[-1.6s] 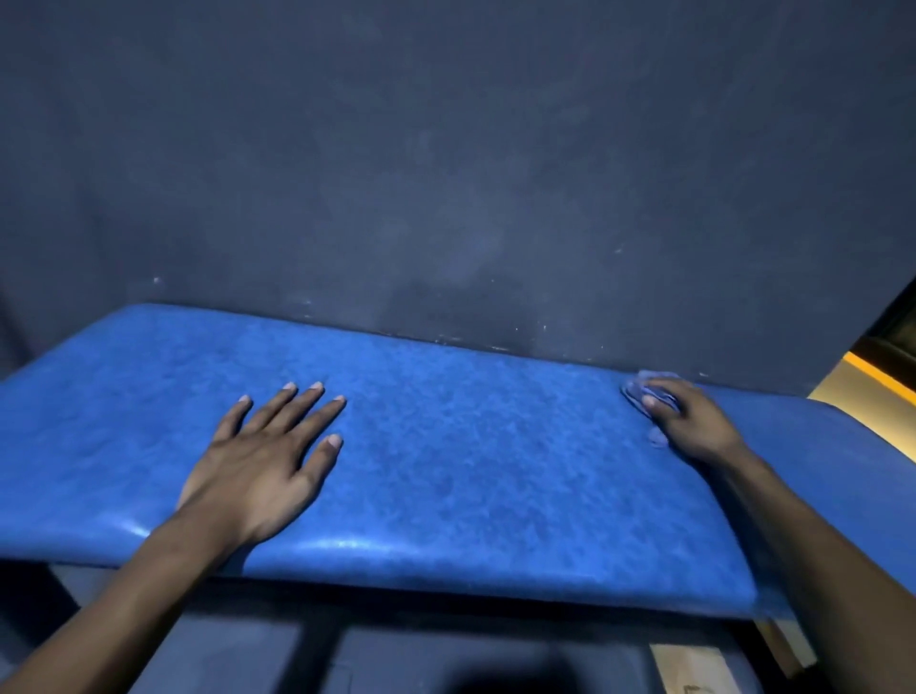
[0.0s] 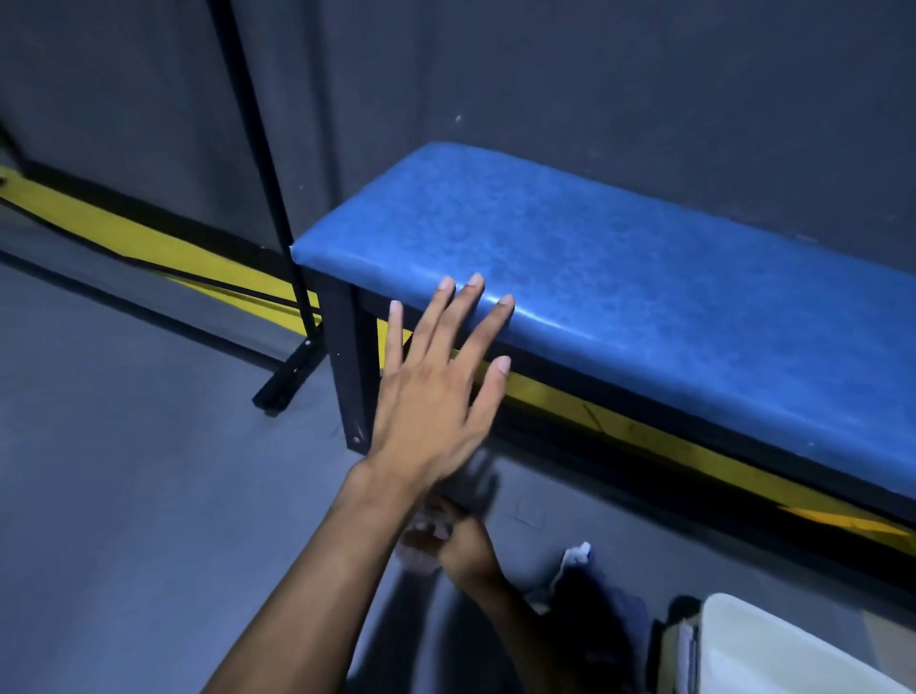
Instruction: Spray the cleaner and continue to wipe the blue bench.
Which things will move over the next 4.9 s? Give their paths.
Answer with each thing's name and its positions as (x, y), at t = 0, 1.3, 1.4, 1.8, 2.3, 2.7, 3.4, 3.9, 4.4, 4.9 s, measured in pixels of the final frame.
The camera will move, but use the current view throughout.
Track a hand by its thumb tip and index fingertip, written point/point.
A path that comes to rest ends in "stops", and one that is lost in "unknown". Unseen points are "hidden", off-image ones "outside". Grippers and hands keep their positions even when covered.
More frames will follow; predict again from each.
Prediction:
pink spray bottle: hidden hidden (713, 548) (815, 336) (775, 359) (893, 462) outside outside outside outside
left hand: (497, 360)/(499, 298) (505, 328)/(501, 292) (515, 287)/(507, 253) (545, 247)/(524, 212) (541, 246)/(523, 209) (540, 247)/(523, 212) (539, 252)/(521, 217) (546, 251)/(534, 222) stops

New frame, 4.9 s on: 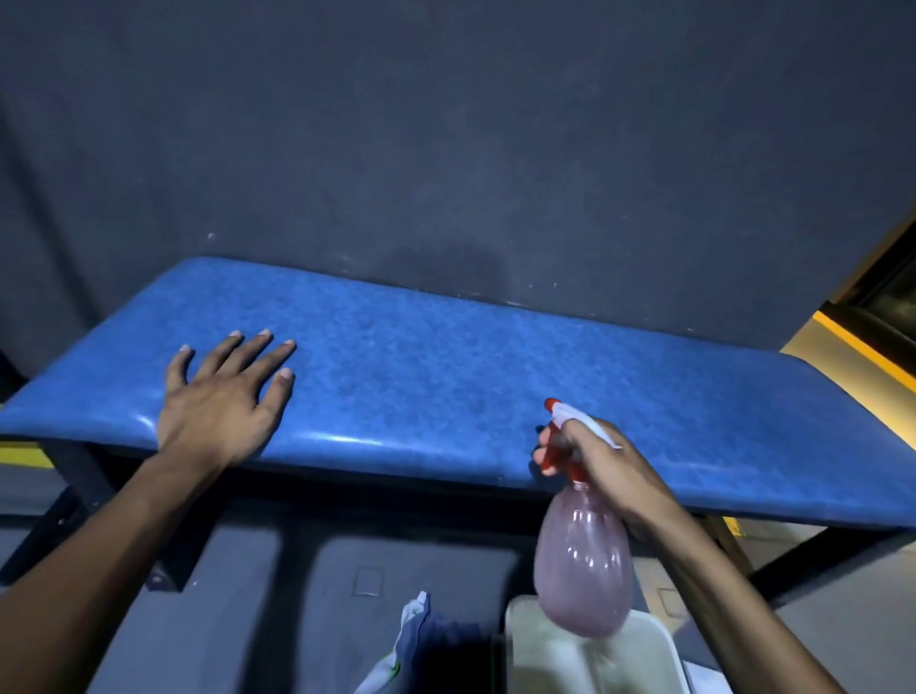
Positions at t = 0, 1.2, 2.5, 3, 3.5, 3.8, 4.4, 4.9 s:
blue-purple cloth: (451, 651) (451, 651) hidden hidden (464, 486) (415, 369) (349, 405) (300, 346)
pink spray bottle: (581, 541) (565, 576) (275, 616) stops
right hand: (547, 417)/(535, 423) (554, 521)/(573, 528) unknown

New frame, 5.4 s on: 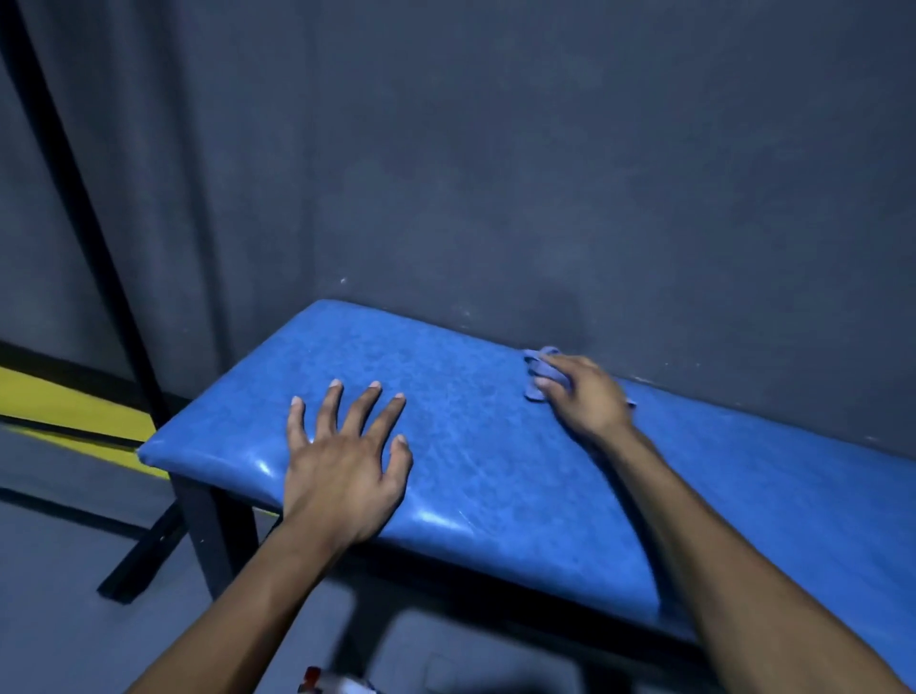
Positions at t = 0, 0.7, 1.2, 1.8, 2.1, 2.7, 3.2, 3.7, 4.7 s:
blue-purple cloth: (551, 375) (587, 386) (718, 551) (649, 522) (807, 493) (804, 576) (655, 465) (647, 429) (893, 576)
left hand: (397, 440)/(394, 401) (399, 437)/(398, 396) (460, 449)/(429, 397) (589, 497)/(568, 436) (591, 493)/(571, 434) (585, 493)/(568, 436) (588, 496)/(570, 437) (586, 495)/(567, 436) (819, 556)/(774, 485)
right hand: (538, 382)/(532, 364) (571, 392)/(568, 372) (709, 558)/(691, 514) (644, 539)/(628, 492) (801, 498)/(793, 469) (799, 599)/(779, 545) (640, 483)/(631, 444) (639, 444)/(628, 414) (903, 592)/(875, 547)

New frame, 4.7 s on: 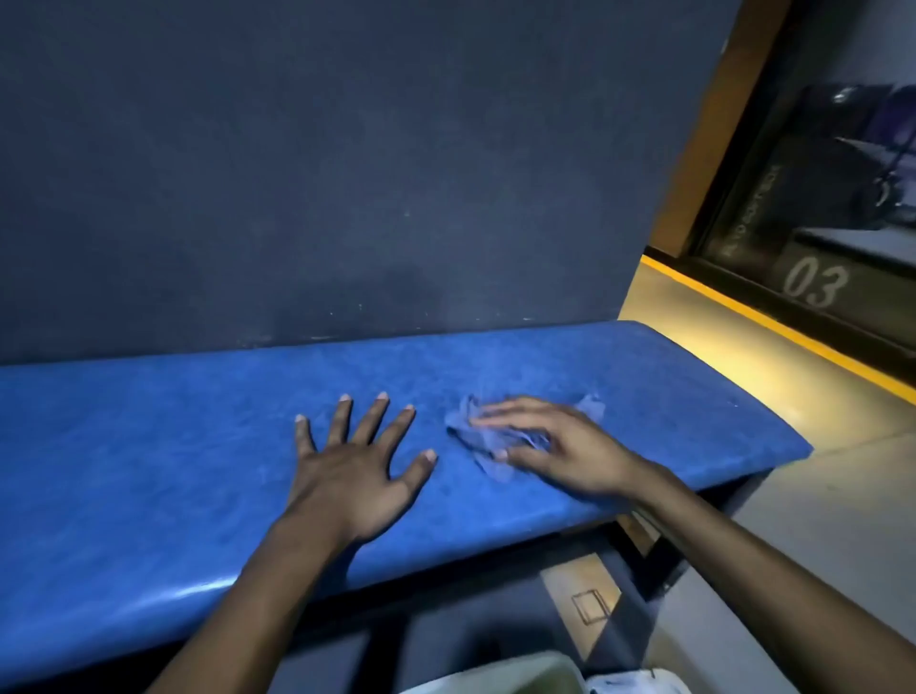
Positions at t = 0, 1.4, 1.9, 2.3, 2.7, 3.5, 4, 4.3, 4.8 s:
blue-purple cloth: (498, 436) (540, 449) (445, 379) (495, 399) (220, 501) (197, 522) (287, 398) (245, 416) (241, 606)
left hand: (431, 451)/(408, 399) (420, 445)/(408, 398) (421, 442)/(406, 399) (118, 518)/(122, 451) (63, 520)/(58, 458) (66, 517)/(59, 456) (66, 525)/(64, 461) (64, 524)/(61, 463) (57, 531)/(56, 479)
right hand: (504, 447)/(486, 418) (543, 465)/(519, 435) (436, 397)/(425, 367) (490, 409)/(482, 381) (222, 527)/(211, 484) (213, 537)/(184, 492) (282, 403)/(273, 376) (249, 432)/(237, 400) (258, 614)/(220, 569)

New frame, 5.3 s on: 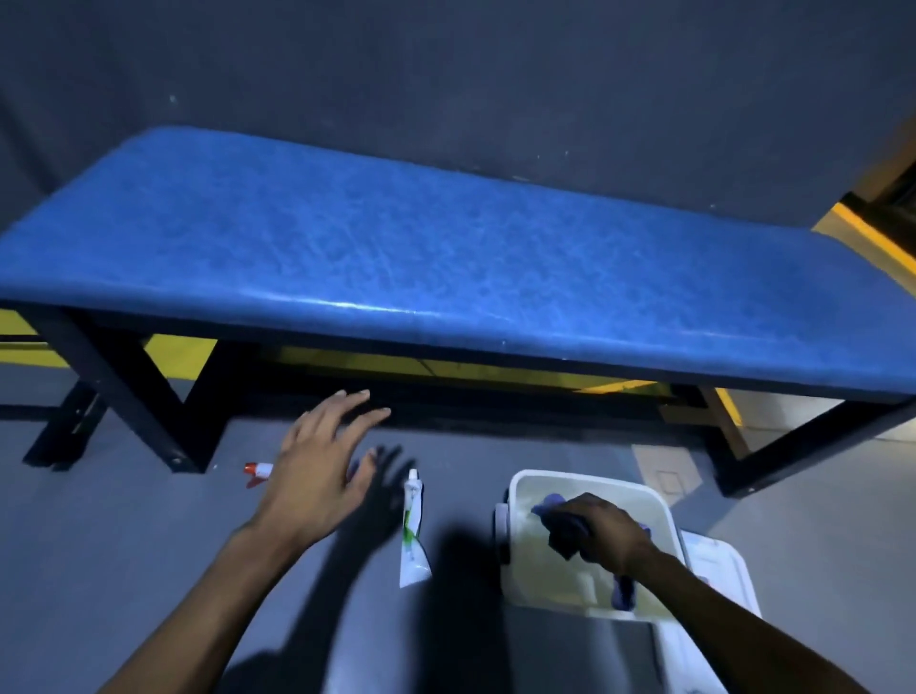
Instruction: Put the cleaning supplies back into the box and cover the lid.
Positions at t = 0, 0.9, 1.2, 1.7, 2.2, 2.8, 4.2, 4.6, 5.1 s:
blue-purple cloth: (572, 532) (549, 564) stops
pink spray bottle: (269, 477) (269, 477) (269, 477) (269, 477) (269, 477) (269, 477) (596, 543) (603, 571) (603, 571)
white and green tube: (412, 532) (412, 532) (413, 513) (479, 488) (571, 548) (575, 533) (576, 523) stops
left hand: (371, 453)/(384, 415) (338, 449)/(343, 412) (385, 463)/(368, 429) (487, 449)/(491, 454) (560, 529)/(553, 519) (317, 476)/(298, 422) (519, 494)/(520, 461) (524, 510)/(532, 495) (527, 516)/(525, 485)
right hand: (548, 527)/(579, 540) (391, 525)/(418, 494) (409, 499)/(410, 493) (523, 497)/(521, 483) (625, 523)/(631, 519) (585, 536)/(590, 530) (622, 590)/(607, 513) (618, 529)/(612, 516) (687, 605)/(706, 593)

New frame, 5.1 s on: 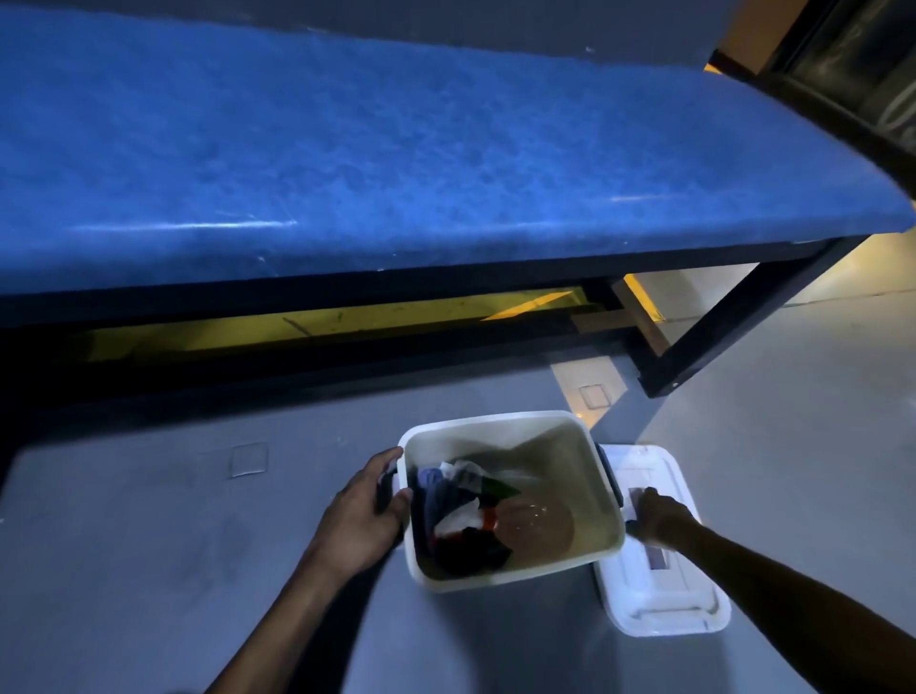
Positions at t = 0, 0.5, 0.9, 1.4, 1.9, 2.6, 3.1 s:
white box lid with handle: (654, 539) (647, 544) (688, 570) (558, 435) (499, 495) (503, 496) (508, 497)
left hand: (411, 487)/(408, 448) (404, 501)/(402, 449) (397, 504)/(405, 485) (390, 508)/(404, 487) (390, 497)/(403, 487) (406, 495)/(402, 488) (419, 498)/(402, 484)
right hand: (623, 523)/(642, 504) (630, 535)/(653, 540) (651, 543)/(672, 542) (589, 451)/(584, 429) (518, 497)/(493, 469) (512, 491)/(486, 467) (557, 451)/(537, 435)

